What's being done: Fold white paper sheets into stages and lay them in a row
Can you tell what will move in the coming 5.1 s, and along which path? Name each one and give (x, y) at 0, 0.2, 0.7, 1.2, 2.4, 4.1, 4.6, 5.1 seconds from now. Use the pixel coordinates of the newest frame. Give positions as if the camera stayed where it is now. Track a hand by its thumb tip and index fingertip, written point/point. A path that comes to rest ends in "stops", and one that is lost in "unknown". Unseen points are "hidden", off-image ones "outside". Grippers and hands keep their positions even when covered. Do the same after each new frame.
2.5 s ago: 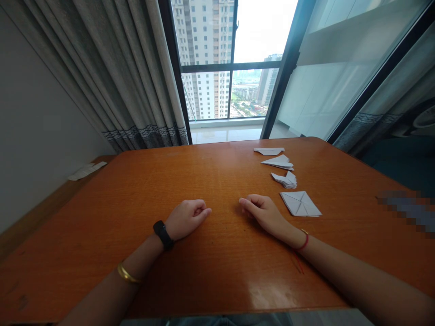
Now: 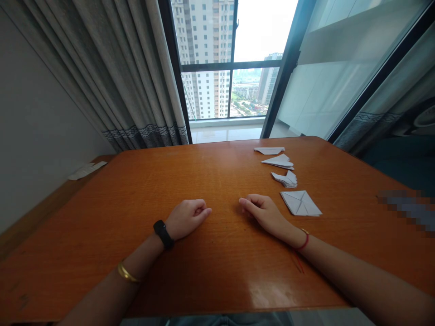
small bird-shaped folded white papers: (286, 179) (286, 179) (286, 179) (286, 179) (286, 179) (286, 179) (286, 179) (255, 179)
dart-shaped folded white papers: (280, 161) (280, 161) (280, 161) (280, 161) (280, 161) (251, 157) (228, 192) (238, 209)
long flat folded white paper: (270, 150) (270, 150) (270, 150) (270, 150) (270, 150) (265, 151) (232, 175) (233, 177)
pile of folded white papers: hidden hidden hidden hidden hidden (198, 197) (228, 195) (232, 194)
left hand: (211, 209)/(201, 217) (211, 209)/(201, 217) (211, 210)/(201, 218) (211, 209)/(201, 217) (211, 210)/(201, 218) (201, 205)/(198, 191) (229, 217)/(217, 176) (242, 213)/(227, 180)
right hand: (240, 200)/(247, 215) (240, 200)/(247, 215) (240, 200)/(247, 215) (241, 201)/(247, 215) (240, 200)/(247, 215) (240, 152)/(243, 150) (238, 181)/(234, 177) (254, 181)/(251, 174)

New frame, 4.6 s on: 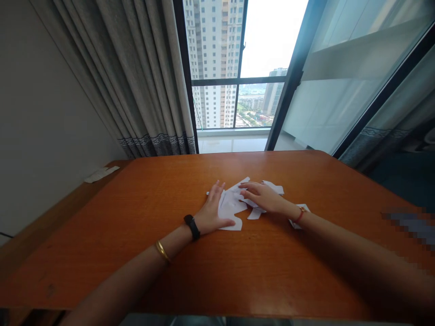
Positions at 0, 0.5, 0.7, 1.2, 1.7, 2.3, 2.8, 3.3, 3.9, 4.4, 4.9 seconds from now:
square folded white paper: (299, 216) (299, 216) (299, 216) (299, 216) (283, 226) hidden hidden hidden hidden hidden hidden
small bird-shaped folded white papers: (273, 188) (260, 190) (260, 189) (260, 188) (253, 200) hidden hidden hidden hidden hidden hidden
dart-shaped folded white papers: (235, 201) (244, 218) (249, 225) (249, 224) (247, 223) (246, 221) hidden hidden hidden hidden hidden
pile of folded white papers: (235, 204) (240, 206) (241, 209) (241, 207) (244, 211) (240, 209) (238, 207) (234, 203) (230, 205) (223, 197) (202, 195)
left hand: (235, 225)/(225, 185) (248, 223)/(233, 189) (236, 211)/(223, 182) (249, 231)/(250, 203) (230, 208)/(230, 187) (226, 208)/(218, 189) (243, 216)/(234, 185) (218, 192)/(206, 171) (233, 240)/(219, 186) (234, 228)/(222, 183) (221, 210)/(212, 179)
right hand: (244, 191)/(240, 187) (259, 191)/(257, 185) (247, 167)/(245, 164) (252, 188)/(259, 182) (264, 212)/(265, 195) (250, 196)/(249, 183) (247, 203)/(246, 178) (254, 203)/(259, 186) (238, 220)/(230, 190) (237, 209)/(228, 177) (209, 204)/(211, 169)

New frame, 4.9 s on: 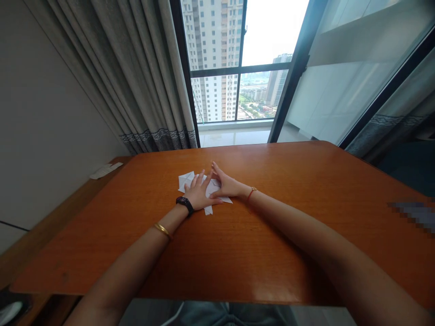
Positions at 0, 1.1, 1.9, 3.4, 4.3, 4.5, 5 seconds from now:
pile of folded white papers: (203, 188) (167, 164) stops
left hand: (223, 202)/(213, 173) (185, 162)/(178, 156) (220, 215)/(218, 218) (222, 222)/(220, 223) stops
right hand: (211, 197)/(212, 162) (266, 204)/(260, 191) (250, 213)/(246, 210) (249, 215)/(246, 218) stops

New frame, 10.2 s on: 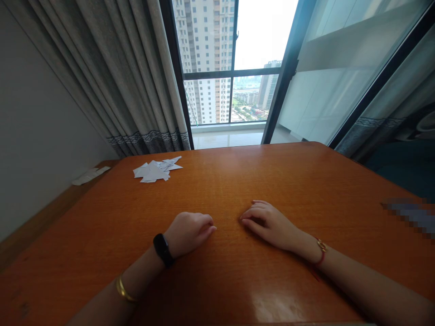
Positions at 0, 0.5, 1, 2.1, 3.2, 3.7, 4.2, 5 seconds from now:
long flat folded white paper: (171, 161) (171, 161) (171, 161) (171, 161) (195, 156) (217, 188) stops
pile of folded white papers: (154, 170) (154, 170) (154, 170) (212, 205) stops
long flat folded white paper: hidden hidden hidden (167, 175) (167, 175) (184, 184) (198, 177) (204, 186)
left hand: (214, 228)/(211, 229) (214, 229)/(212, 229) (215, 229)/(213, 230) (222, 201)/(223, 189) (197, 167)/(193, 170) (183, 182)/(183, 177) (202, 174)/(196, 175) (217, 219)/(213, 192)
right hand: (245, 221)/(242, 224) (245, 221)/(242, 224) (244, 222)/(241, 224) (242, 227)/(235, 223) (236, 235)/(228, 223) (243, 216)/(234, 215) (243, 214)/(233, 214) (249, 201)/(245, 201)

